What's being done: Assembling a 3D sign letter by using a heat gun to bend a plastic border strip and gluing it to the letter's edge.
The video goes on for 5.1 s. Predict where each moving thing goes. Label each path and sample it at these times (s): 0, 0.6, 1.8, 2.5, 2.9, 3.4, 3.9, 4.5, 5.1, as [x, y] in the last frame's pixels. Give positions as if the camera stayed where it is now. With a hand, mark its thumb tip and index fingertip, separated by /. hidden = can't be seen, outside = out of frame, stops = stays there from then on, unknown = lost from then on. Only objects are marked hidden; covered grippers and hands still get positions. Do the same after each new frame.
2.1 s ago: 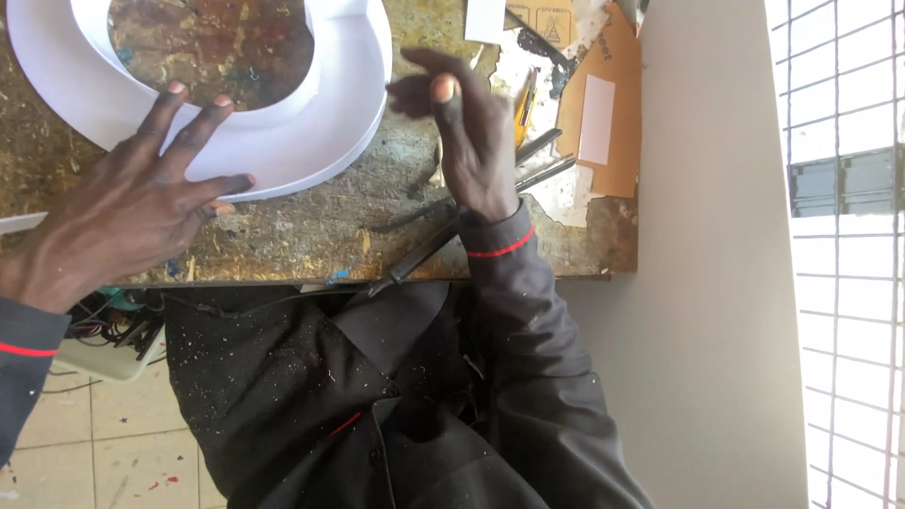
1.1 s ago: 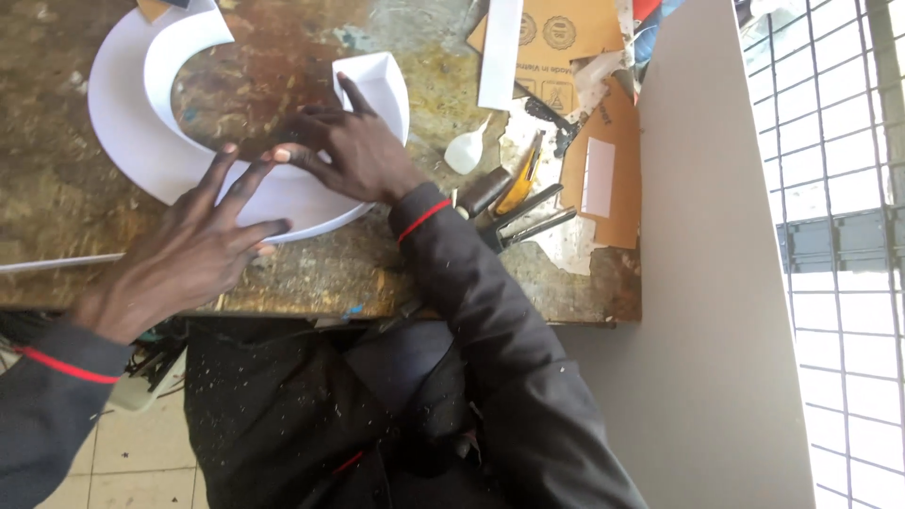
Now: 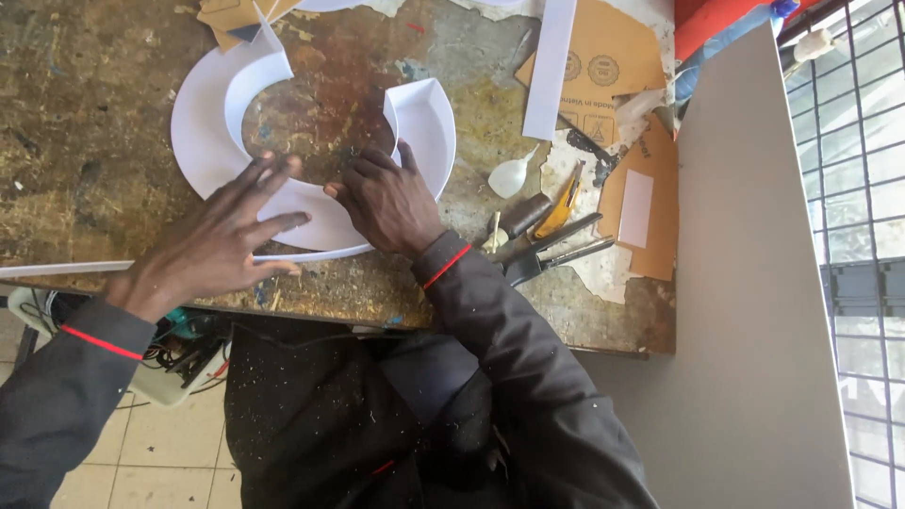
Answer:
small white glue bottle: [508, 177] [508, 177] [508, 177] [508, 177] [508, 177] [482, 159] [407, 173] [385, 179] [398, 177]
long white plastic border strip: [290, 257] [324, 260] [329, 259] [329, 259] [331, 258] [329, 260] [339, 267] [342, 263] [346, 263]
left hand: [289, 271]/[305, 214] [284, 266]/[299, 261] [284, 266]/[302, 258] [292, 267]/[308, 261] [294, 269]/[307, 260] [290, 266]/[303, 259] [287, 271]/[311, 255] [311, 274]/[309, 259] [310, 281]/[311, 259]
right hand: [326, 186]/[350, 191] [332, 194]/[340, 182] [436, 255]/[449, 210] [485, 259]/[480, 248] [528, 204]/[559, 164] [478, 165]/[489, 121] [383, 169]/[397, 163] [355, 173]/[379, 177] [370, 175]/[396, 176]

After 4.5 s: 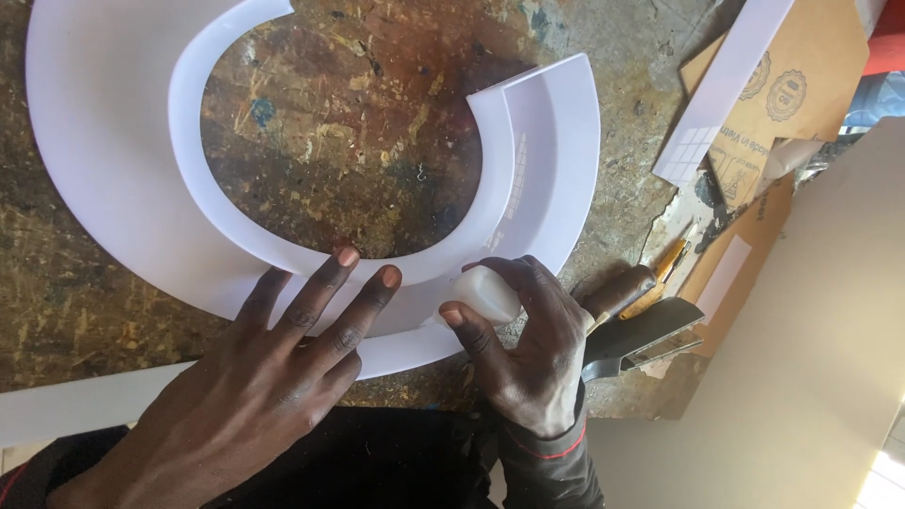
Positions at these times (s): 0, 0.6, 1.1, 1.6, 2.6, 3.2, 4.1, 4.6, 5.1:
small white glue bottle: [484, 294] [500, 284] [515, 278] [680, 279] [601, 259] stops
small brown spray bottle with cream nozzle: [617, 293] [617, 293] [617, 293] [617, 293] [586, 303] [536, 303] [430, 335] [605, 362] [748, 385]
long white plastic border strip: [375, 356] [380, 353] [372, 352] [359, 339] stops
left hand: [329, 371]/[326, 346] [326, 377]/[328, 343] [318, 373]/[320, 349] [285, 338]/[318, 338] [316, 362]/[331, 347] [310, 357]/[329, 343] [303, 352]/[326, 336] stops
right hand: [449, 302]/[472, 283] [465, 291]/[493, 274] [487, 289]/[509, 262] [641, 285]/[703, 269] [575, 319]/[579, 322] [514, 331]/[546, 321] [411, 386]/[451, 351] [531, 320]/[533, 313] [772, 392]/[770, 411]

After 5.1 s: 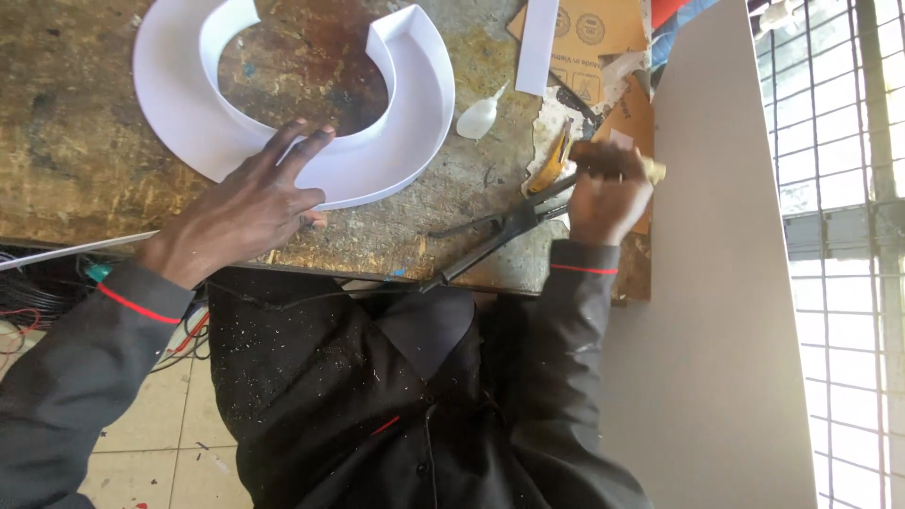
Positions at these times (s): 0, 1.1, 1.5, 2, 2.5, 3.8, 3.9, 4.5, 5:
left hand: [298, 217]/[310, 211] [299, 219]/[309, 213] [305, 220]/[305, 217] [295, 216]/[308, 219] [310, 221]/[307, 213] stops
right hand: [615, 146]/[611, 150] [383, 119]/[380, 107] [344, 128]/[344, 99] [342, 131]/[349, 126] [347, 131]/[353, 129] [347, 131]/[364, 130] stops

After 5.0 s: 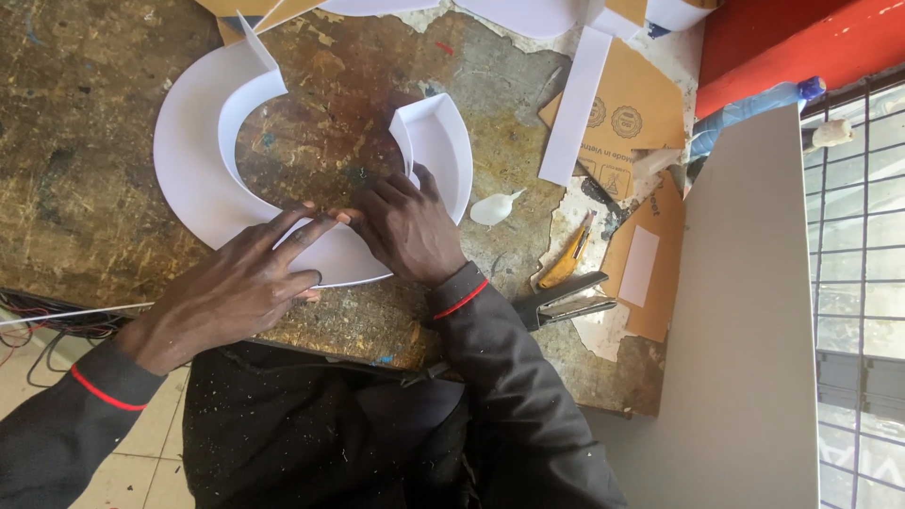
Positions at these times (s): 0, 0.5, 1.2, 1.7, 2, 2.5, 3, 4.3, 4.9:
short white plastic rectangle: [638, 266] [638, 266] [638, 266] [636, 243] [652, 204] [558, 105] [512, 140] [505, 134] [515, 161]
flat white plastic offcut strip: [575, 106] [575, 106] [575, 106] [575, 106] [575, 106] [575, 106] [493, 84] [494, 92] [496, 107]
left hand: [302, 291]/[305, 280] [305, 292]/[306, 282] [300, 293]/[324, 275] [281, 273]/[319, 263] [289, 283]/[324, 268] [304, 295]/[322, 273] [309, 296]/[324, 277] [309, 300]/[321, 281] [299, 291]/[323, 282]
right hand: [345, 214]/[365, 209] [347, 213]/[365, 208] [377, 206]/[378, 184] [619, 242]/[653, 231] [634, 216]/[671, 169] [546, 135]/[565, 118] [529, 168]/[512, 135] [511, 171]/[515, 149] [377, 210]/[346, 196]

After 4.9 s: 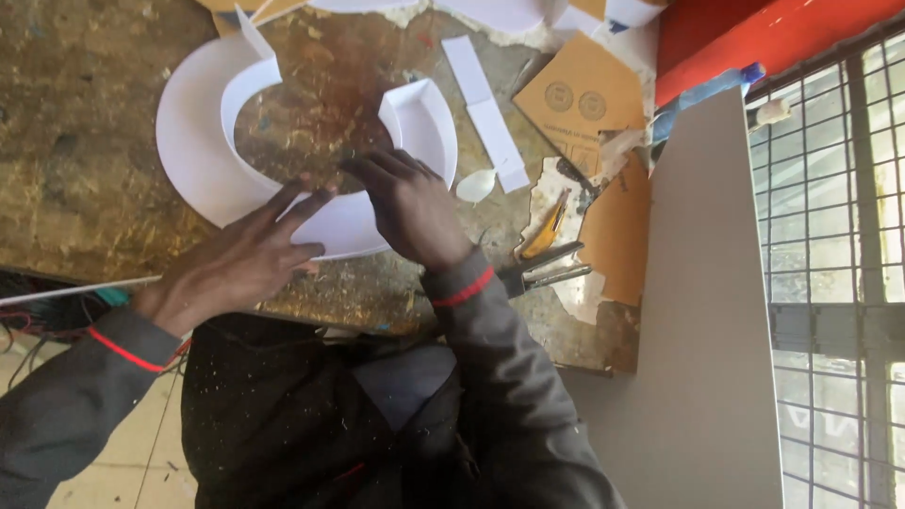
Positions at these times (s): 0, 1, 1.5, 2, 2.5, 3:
long white plastic border strip: [332, 257] [276, 268] [281, 273] [282, 268] [288, 265] [297, 272]
left hand: [299, 262]/[321, 254] [245, 272]/[295, 239] [233, 279]/[268, 259] [234, 268]/[265, 256] [269, 258]/[275, 250] [269, 262]/[279, 261]
right hand: [371, 179]/[343, 166] [356, 188]/[347, 193] [351, 196]/[339, 195] [345, 200]/[334, 194] [332, 217]/[333, 210] [352, 267]/[346, 215]

